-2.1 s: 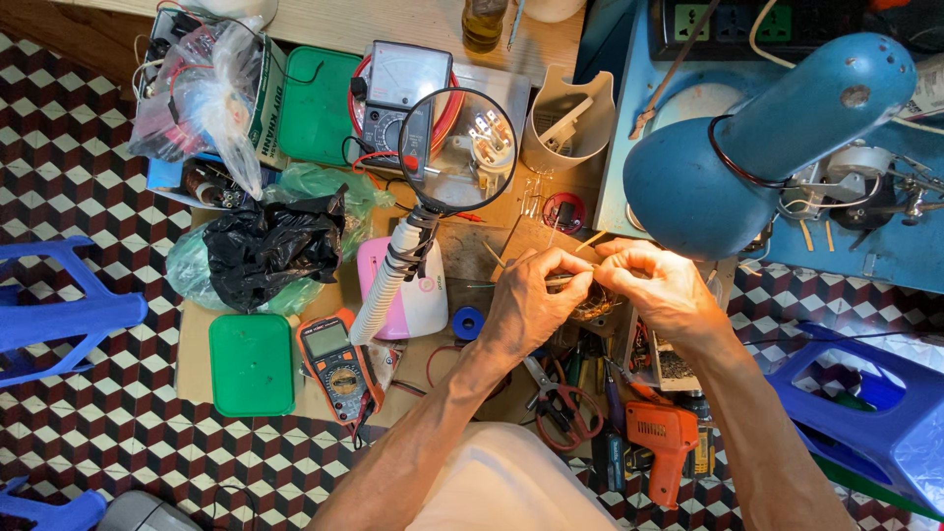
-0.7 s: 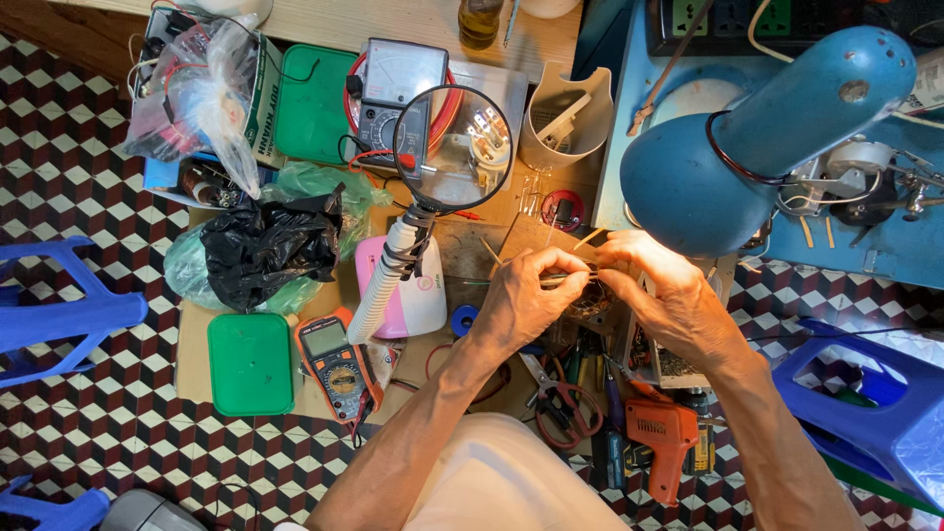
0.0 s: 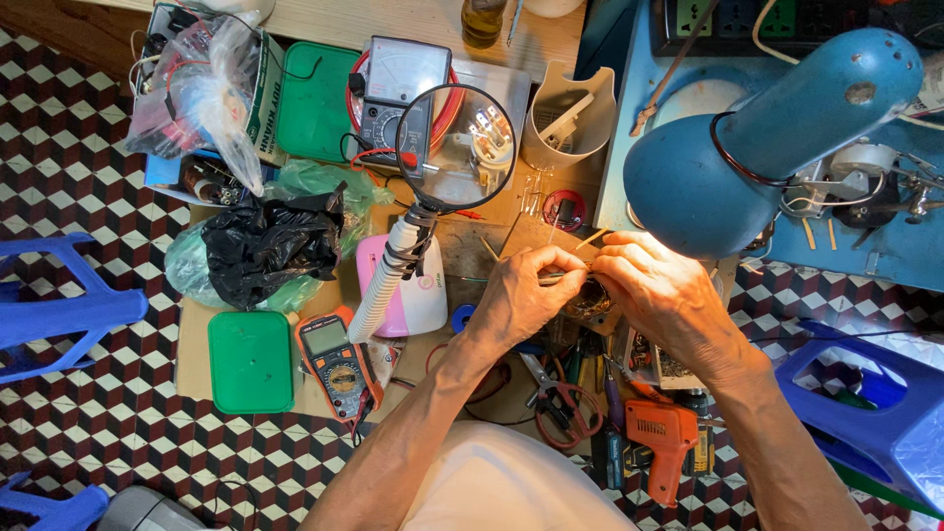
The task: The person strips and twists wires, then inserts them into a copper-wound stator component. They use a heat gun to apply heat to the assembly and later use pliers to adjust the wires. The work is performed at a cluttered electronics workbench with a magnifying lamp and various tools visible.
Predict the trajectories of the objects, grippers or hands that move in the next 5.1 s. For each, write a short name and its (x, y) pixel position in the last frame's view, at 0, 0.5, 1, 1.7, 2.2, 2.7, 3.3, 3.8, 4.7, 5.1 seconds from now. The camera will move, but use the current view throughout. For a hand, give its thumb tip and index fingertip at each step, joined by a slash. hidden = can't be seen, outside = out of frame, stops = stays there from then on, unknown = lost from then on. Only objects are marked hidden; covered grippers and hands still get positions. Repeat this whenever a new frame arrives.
orange soldering gun: (662, 435) (662, 435) (662, 435) (662, 435) (662, 435) (662, 435) (662, 435) (670, 455) (771, 489) (711, 438)
left hand: (580, 274)/(576, 267) (582, 279)/(578, 274) (588, 282)/(584, 275) (587, 275)/(581, 268) (572, 292)/(571, 275) (574, 300)/(574, 284) (586, 311)/(584, 293) (586, 321)/(587, 303) (590, 320)/(588, 298) (594, 319)/(591, 297)
right hand: (601, 280)/(600, 264) (598, 288)/(601, 271) (623, 263)/(615, 269) (601, 280)/(606, 265) (605, 276)/(609, 264) (606, 277)/(610, 272) (810, 457)/(833, 444) (676, 481)/(723, 474) (732, 488)/(730, 471) (683, 450)/(693, 443)

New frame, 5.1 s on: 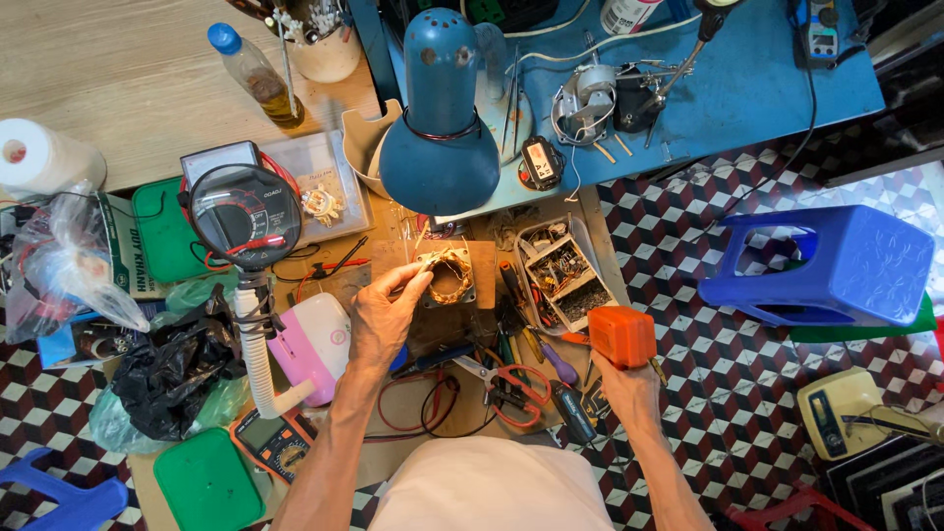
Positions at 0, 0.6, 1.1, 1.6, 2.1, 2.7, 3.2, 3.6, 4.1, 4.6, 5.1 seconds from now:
orange soldering gun: (621, 338) (597, 263) (544, 225) (545, 220) (544, 217) (542, 222) (533, 232) (548, 223) (547, 251) stops
left hand: (426, 277)/(422, 262) (427, 272)/(423, 259) (425, 270)/(421, 256) (420, 266)/(416, 253) (415, 264)/(412, 250) (413, 264)/(411, 251) (412, 263)/(410, 251) (411, 260)/(409, 246) stops
right hand: (593, 357)/(601, 348) (557, 283)/(557, 281) (511, 245)/(516, 239) (506, 242)/(507, 241) (501, 240)/(504, 240) (501, 248)/(510, 233) (516, 239)/(526, 210) (502, 249)/(511, 238) (508, 300)/(505, 282) stops

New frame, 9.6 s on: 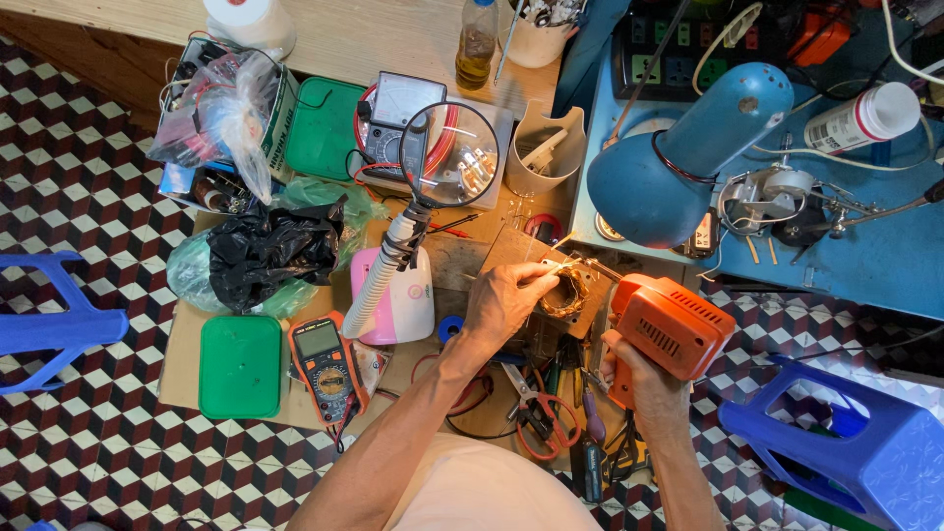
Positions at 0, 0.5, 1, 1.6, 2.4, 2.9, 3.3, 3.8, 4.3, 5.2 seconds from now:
orange soldering gun: (671, 327) (669, 327) (672, 325) (662, 328) (694, 369) (669, 408) (657, 367) (645, 353) (685, 420) (634, 443)
left hand: (554, 278)/(550, 265) (555, 278)/(552, 266) (553, 279)/(551, 267) (557, 282)/(554, 270) (556, 284)/(553, 272) (559, 296)/(554, 282) (561, 300)/(558, 286) (562, 303)/(559, 287) (561, 303)/(558, 288) (557, 289)/(552, 276)
right hand: (614, 342)/(616, 329) (613, 342)/(614, 327) (614, 340)/(616, 329) (613, 345)/(612, 349) (651, 373)/(675, 360) (678, 433)/(721, 431) (679, 398)/(722, 386) (670, 391)/(717, 373) (697, 451)/(757, 450) (668, 443)/(702, 438)

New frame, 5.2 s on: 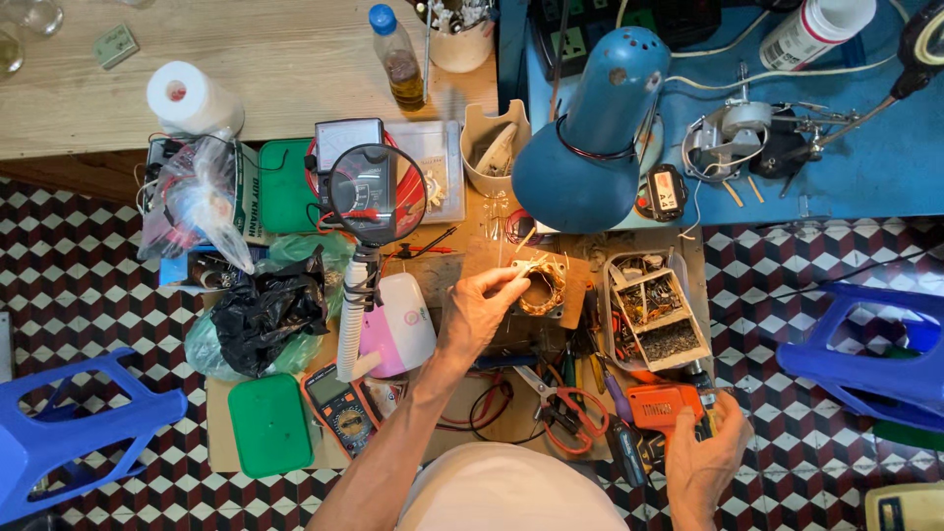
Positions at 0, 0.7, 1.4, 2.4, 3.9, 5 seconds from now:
short yellow insulating sleeve: (733, 193) (733, 193) (732, 198) (611, 260) (547, 253) (546, 252)
right hand: (684, 407)/(720, 395) (756, 238)/(751, 233) (741, 193)/(748, 193) (615, 265)/(612, 258) (549, 226)/(547, 237) (559, 228)/(553, 231)

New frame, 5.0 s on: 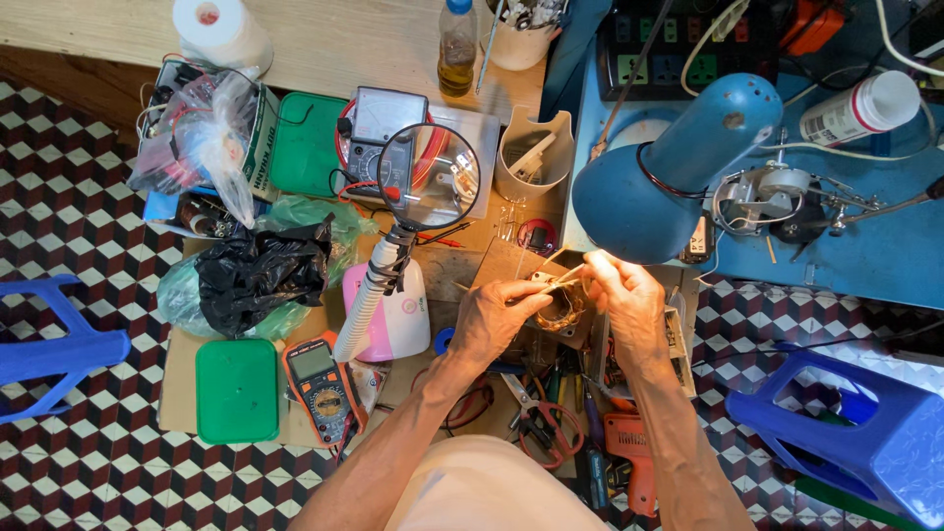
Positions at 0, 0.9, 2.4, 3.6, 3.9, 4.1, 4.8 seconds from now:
right hand: (597, 259)/(587, 260) (580, 274)/(574, 284) (589, 278)/(584, 281) (603, 305)/(596, 299) (608, 313)/(600, 302) (638, 329)/(624, 324) (794, 261)/(812, 257)

